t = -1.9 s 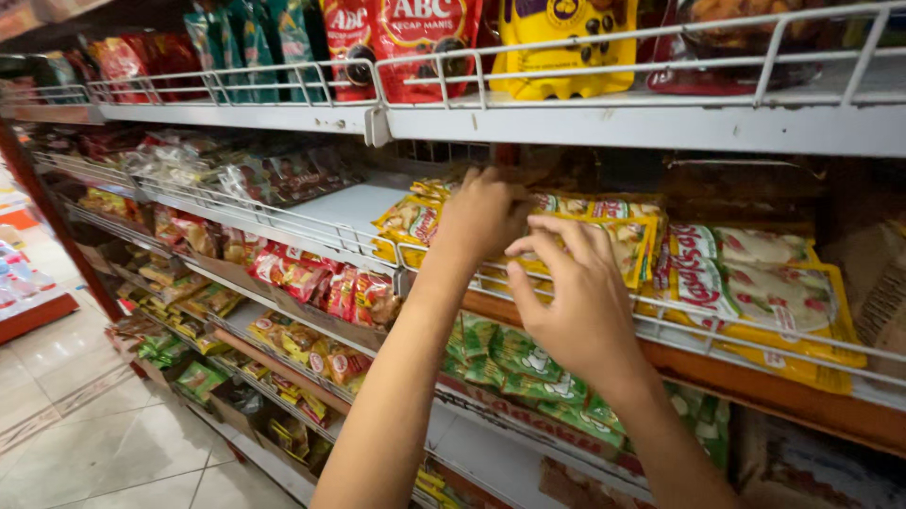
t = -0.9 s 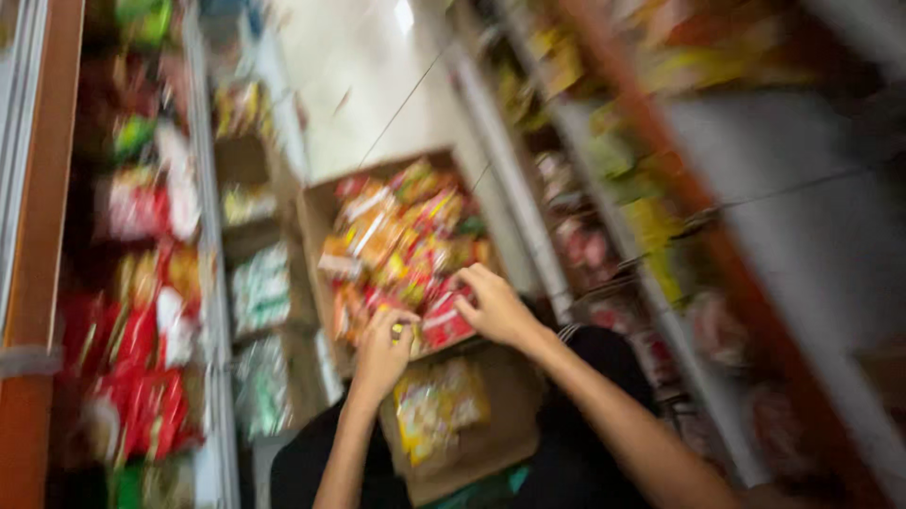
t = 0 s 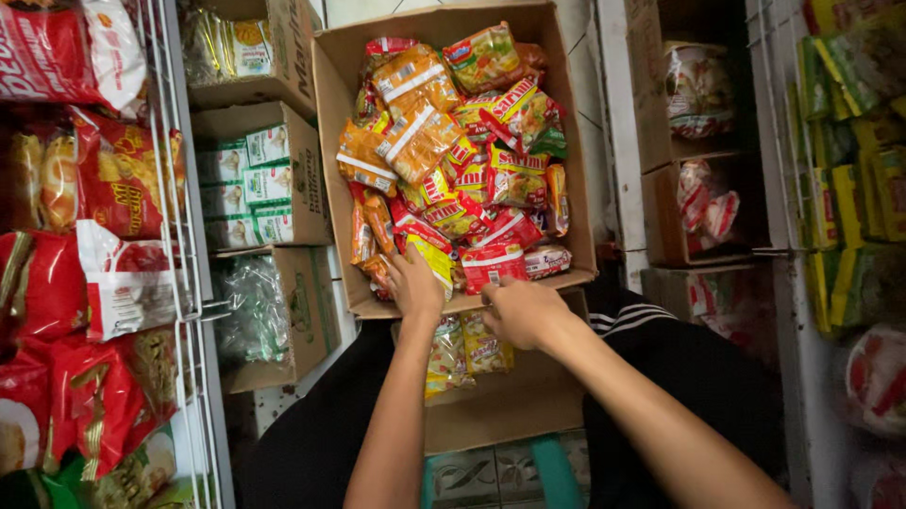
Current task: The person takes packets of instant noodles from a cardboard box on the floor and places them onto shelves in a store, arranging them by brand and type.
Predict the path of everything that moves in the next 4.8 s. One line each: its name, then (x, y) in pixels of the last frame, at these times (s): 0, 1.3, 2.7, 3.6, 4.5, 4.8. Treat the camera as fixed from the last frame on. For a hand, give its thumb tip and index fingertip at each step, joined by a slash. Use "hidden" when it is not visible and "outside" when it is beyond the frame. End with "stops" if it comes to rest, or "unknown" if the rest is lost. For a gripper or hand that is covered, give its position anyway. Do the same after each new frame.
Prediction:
yellow Indomie noodle packet: (430, 264) (447, 430) hidden hidden hidden hidden
left hand: (424, 272)/(409, 250) (381, 472)/(354, 380) unknown
right hand: (486, 318)/(491, 297) (502, 411)/(451, 348) unknown

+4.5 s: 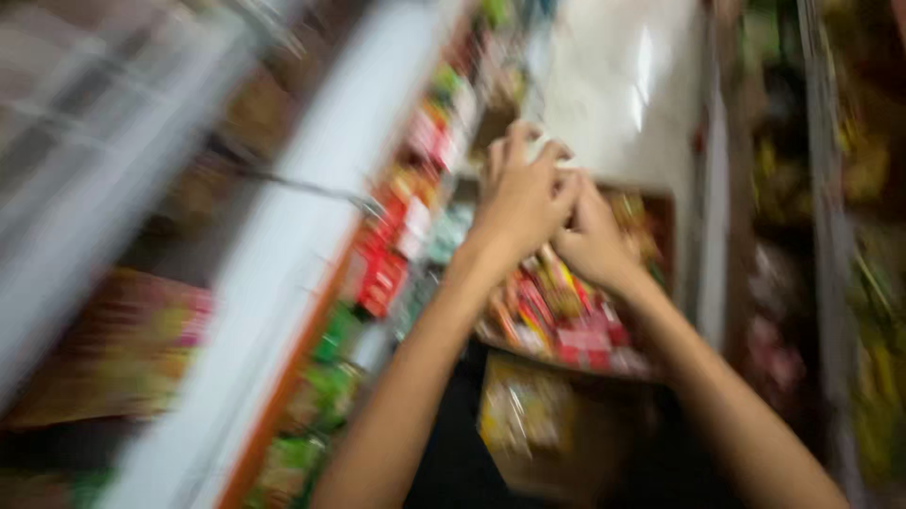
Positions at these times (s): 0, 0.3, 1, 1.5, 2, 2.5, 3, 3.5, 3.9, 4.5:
orange Sedaap noodle packet: (641, 285) (641, 285) (641, 285) (641, 285) (641, 285) (641, 285) (637, 279) (606, 322) (527, 363) (220, 484)
left hand: (567, 184)/(560, 155) (557, 288)/(556, 277) (573, 312)/(564, 302) (570, 313)/(560, 304) (569, 314)/(559, 306) (569, 312)/(560, 300) (570, 313)/(561, 301) (598, 327)/(593, 299) (502, 381)/(492, 328) outside
right hand: (533, 217)/(536, 184) (617, 304)/(616, 294) (572, 339)/(570, 331) (570, 341)/(573, 329) (569, 338)/(571, 327) (606, 329)/(620, 327) (632, 309)/(639, 313) (626, 305)/(629, 278) (607, 296)/(538, 291) (317, 469)/(338, 187)

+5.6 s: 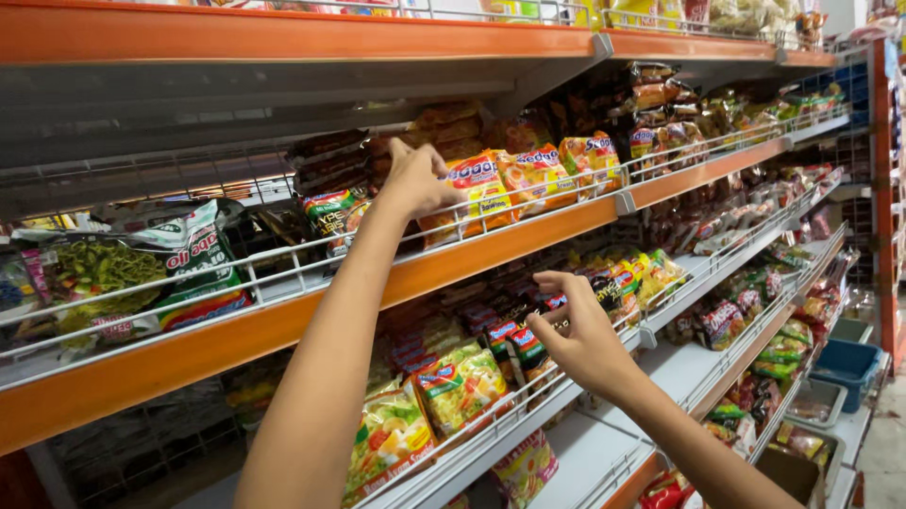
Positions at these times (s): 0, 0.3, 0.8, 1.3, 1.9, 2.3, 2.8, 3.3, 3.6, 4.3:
left hand: (464, 197)/(440, 165) (469, 188)/(461, 160) (739, 468)/(739, 461) outside outside outside outside outside outside outside
right hand: (532, 317)/(539, 276) (546, 325)/(553, 288) outside/(727, 494) outside outside outside outside outside outside outside

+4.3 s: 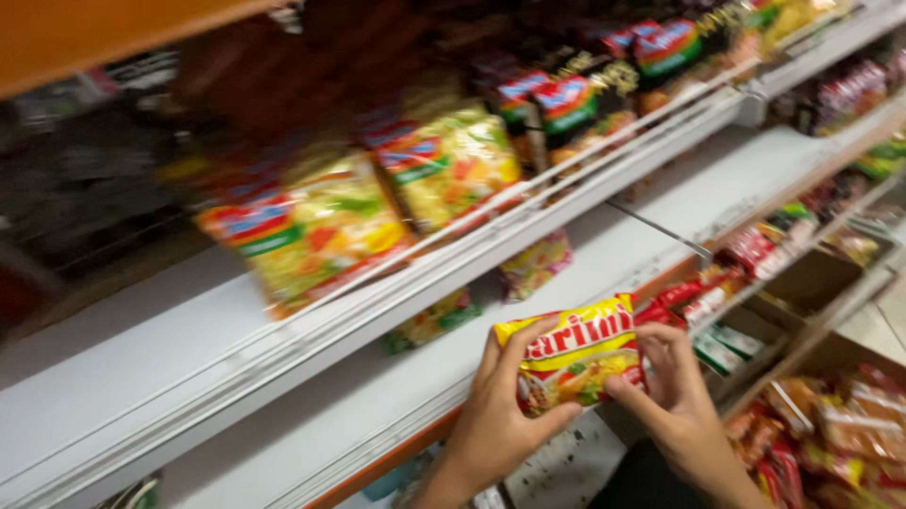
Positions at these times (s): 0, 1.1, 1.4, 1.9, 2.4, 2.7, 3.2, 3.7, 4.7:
yellow and red Sarimi noodle packet: (573, 359) (277, 382) (298, 367) hidden hidden hidden hidden hidden (313, 437)
yellow and red Sarimi noodle packet: outside outside outside outside outside outside outside (818, 502) outside
yellow and red Sarimi noodle packet: outside outside outside outside outside outside outside outside (698, 447)
left hand: (578, 414)/(550, 325) (290, 392)/(256, 353) (306, 357)/(281, 332) (716, 458)/(721, 441) outside/(869, 501) outside outside (843, 485)/(840, 481) outside/(499, 503)
right hand: (613, 387)/(630, 335) (387, 424)/(384, 394) (395, 429)/(382, 397) (748, 479)/(752, 466) outside outside outside outside (718, 453)/(694, 418)

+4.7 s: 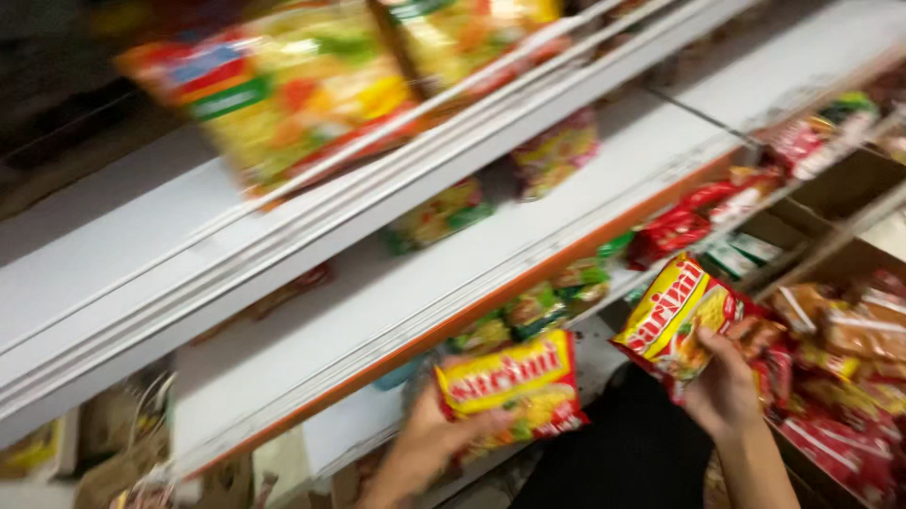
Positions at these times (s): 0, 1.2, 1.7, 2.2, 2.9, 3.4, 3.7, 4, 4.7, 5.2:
yellow and red Sarimi noodle packet: (512, 393) (375, 236) hidden hidden hidden hidden hidden hidden hidden hidden
yellow and red Sarimi noodle packet: (685, 322) (521, 314) (386, 257) (361, 282) hidden hidden hidden hidden hidden hidden
yellow and red Sarimi noodle packet: (845, 395) (845, 395) (845, 395) (845, 395) (845, 395) (845, 395) (872, 405) (838, 408) (820, 400) (791, 384)
left hand: (497, 406)/(479, 359) (375, 271)/(356, 286) (366, 287)/(345, 272) (409, 283)/(402, 257) (804, 418)/(814, 413) (795, 400)/(799, 395) (778, 412)/(778, 406) (767, 422)/(771, 419) (779, 417)/(784, 413) (757, 375)/(727, 332)
right hand: (704, 328)/(686, 297) (533, 341)/(523, 306) (484, 330)/(485, 295) (561, 327)/(555, 309) (829, 495)/(839, 486) (851, 400)/outside (856, 399)/(874, 409) (868, 417)/(867, 421) (834, 407)/(839, 408) (852, 401)/(833, 377)

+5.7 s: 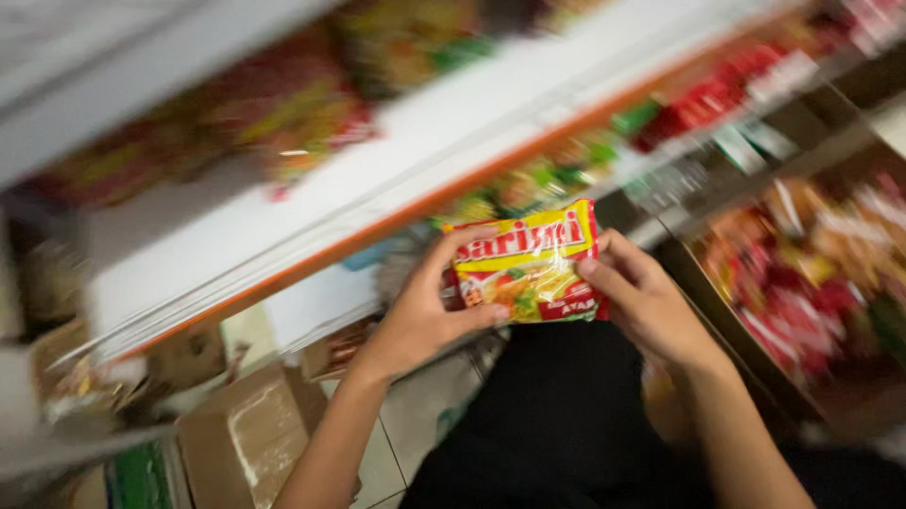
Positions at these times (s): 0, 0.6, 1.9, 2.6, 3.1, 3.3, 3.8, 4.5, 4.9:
yellow and red Sarimi noodle packet: (527, 264) (167, 205) hidden hidden hidden hidden (143, 196) stops
yellow and red Sarimi noodle packet: (741, 360) (741, 360) (741, 360) (733, 356) (739, 335) (696, 351) (521, 334) (99, 236) (142, 207)
left hand: (506, 314)/(495, 231) (161, 251)/(85, 184) (728, 318)/(753, 310) (728, 320)/(742, 315) (750, 310)/(746, 296) (718, 347)/(707, 305) (460, 348)/(438, 275) (32, 279)/outside (88, 229)/(66, 205)
right hand: (581, 259)/(571, 261) (364, 265)/(356, 242) (780, 369)/(798, 371) (751, 344)/(776, 344) (763, 372)/(779, 344) (719, 410)/(761, 369) (551, 362)/(561, 294) (233, 345)/(221, 273) (239, 340)/(225, 273)

